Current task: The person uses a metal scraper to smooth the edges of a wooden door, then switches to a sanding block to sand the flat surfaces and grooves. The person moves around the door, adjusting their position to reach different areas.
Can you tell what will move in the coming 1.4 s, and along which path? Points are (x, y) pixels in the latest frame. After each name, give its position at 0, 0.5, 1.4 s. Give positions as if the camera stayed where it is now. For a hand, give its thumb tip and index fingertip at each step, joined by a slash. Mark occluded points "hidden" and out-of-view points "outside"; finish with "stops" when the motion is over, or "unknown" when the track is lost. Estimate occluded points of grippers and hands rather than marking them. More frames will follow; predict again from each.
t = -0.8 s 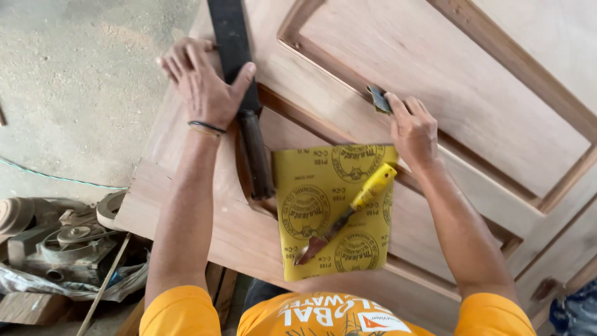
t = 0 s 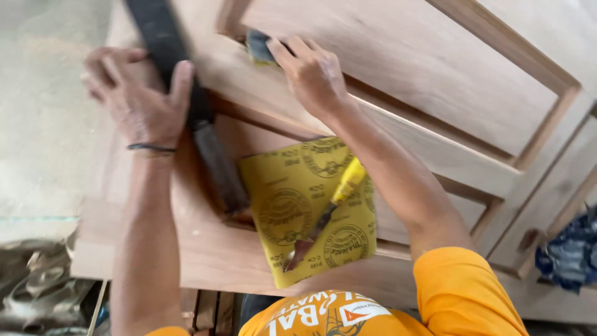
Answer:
small dark folded sandpaper pad: (261, 48) (425, 125) (582, 178)
right hand: (292, 58)/(277, 44) (447, 138)/(440, 122) (579, 178)/(579, 181)

